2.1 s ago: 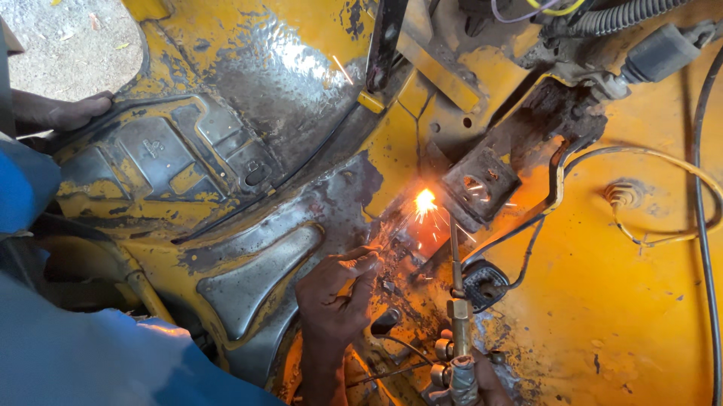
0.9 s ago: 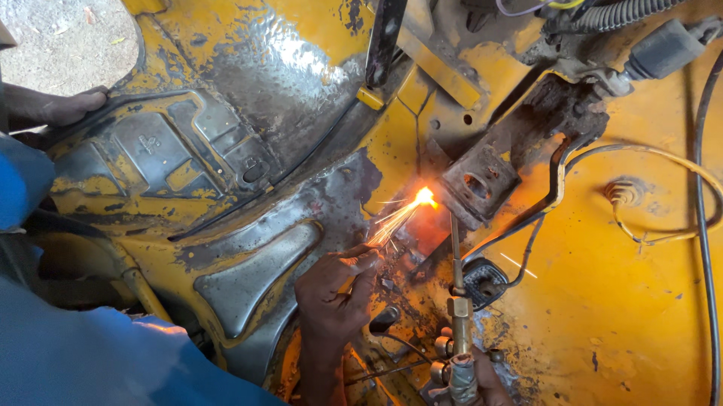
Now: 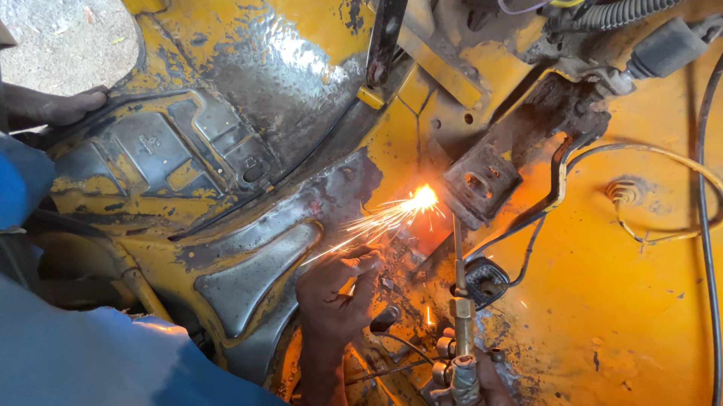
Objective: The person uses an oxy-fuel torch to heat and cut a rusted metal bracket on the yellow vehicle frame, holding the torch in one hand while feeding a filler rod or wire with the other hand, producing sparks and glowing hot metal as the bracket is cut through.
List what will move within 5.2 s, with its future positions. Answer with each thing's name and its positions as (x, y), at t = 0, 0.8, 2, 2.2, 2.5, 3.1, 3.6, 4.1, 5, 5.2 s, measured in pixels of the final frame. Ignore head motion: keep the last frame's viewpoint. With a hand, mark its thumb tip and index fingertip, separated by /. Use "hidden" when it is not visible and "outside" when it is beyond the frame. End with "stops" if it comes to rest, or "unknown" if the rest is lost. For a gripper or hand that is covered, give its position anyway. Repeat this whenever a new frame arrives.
brass oxy-fuel torch: (462, 308) (459, 307) (458, 308) (458, 308) (458, 308) (457, 309) (458, 309) (465, 307) outside outside
left hand: (375, 266)/(375, 259) (376, 266)/(376, 256) (379, 267)/(378, 257) (379, 266)/(378, 256) (380, 265)/(375, 257) (380, 267)/(376, 257) (380, 266)/(377, 254) (358, 263)/(351, 259) (286, 317)/(278, 319) (320, 348)/(321, 343)
right hand: (463, 337)/(446, 331) (463, 335)/(443, 330) (463, 334)/(442, 329) (466, 335)/(442, 328) (463, 334)/(443, 330) (462, 336)/(441, 327) (456, 334)/(441, 327) (464, 335)/(448, 329) outside outside

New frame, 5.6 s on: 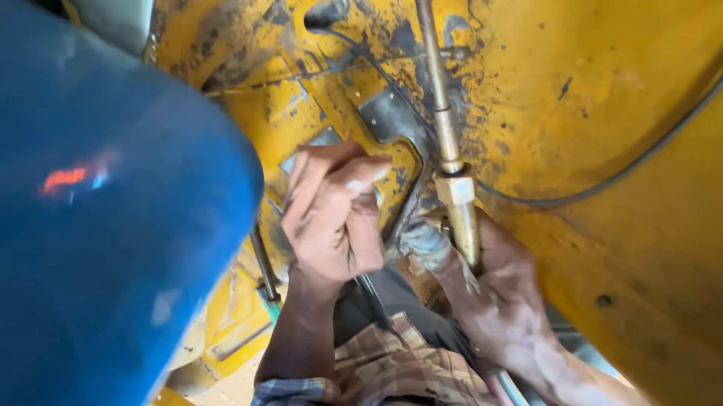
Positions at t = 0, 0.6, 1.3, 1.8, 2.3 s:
brass oxy-fuel torch: (454, 187) (464, 186) (450, 149) (467, 95) (452, 44)
left hand: (364, 174)/(375, 156) (495, 212)/(443, 195) (404, 178)/(407, 157) unknown
right hand: (434, 243)/(430, 229) (439, 232)/(436, 237) (444, 207)/(438, 208) (458, 128)/(458, 128) (429, 91)/(456, 94)

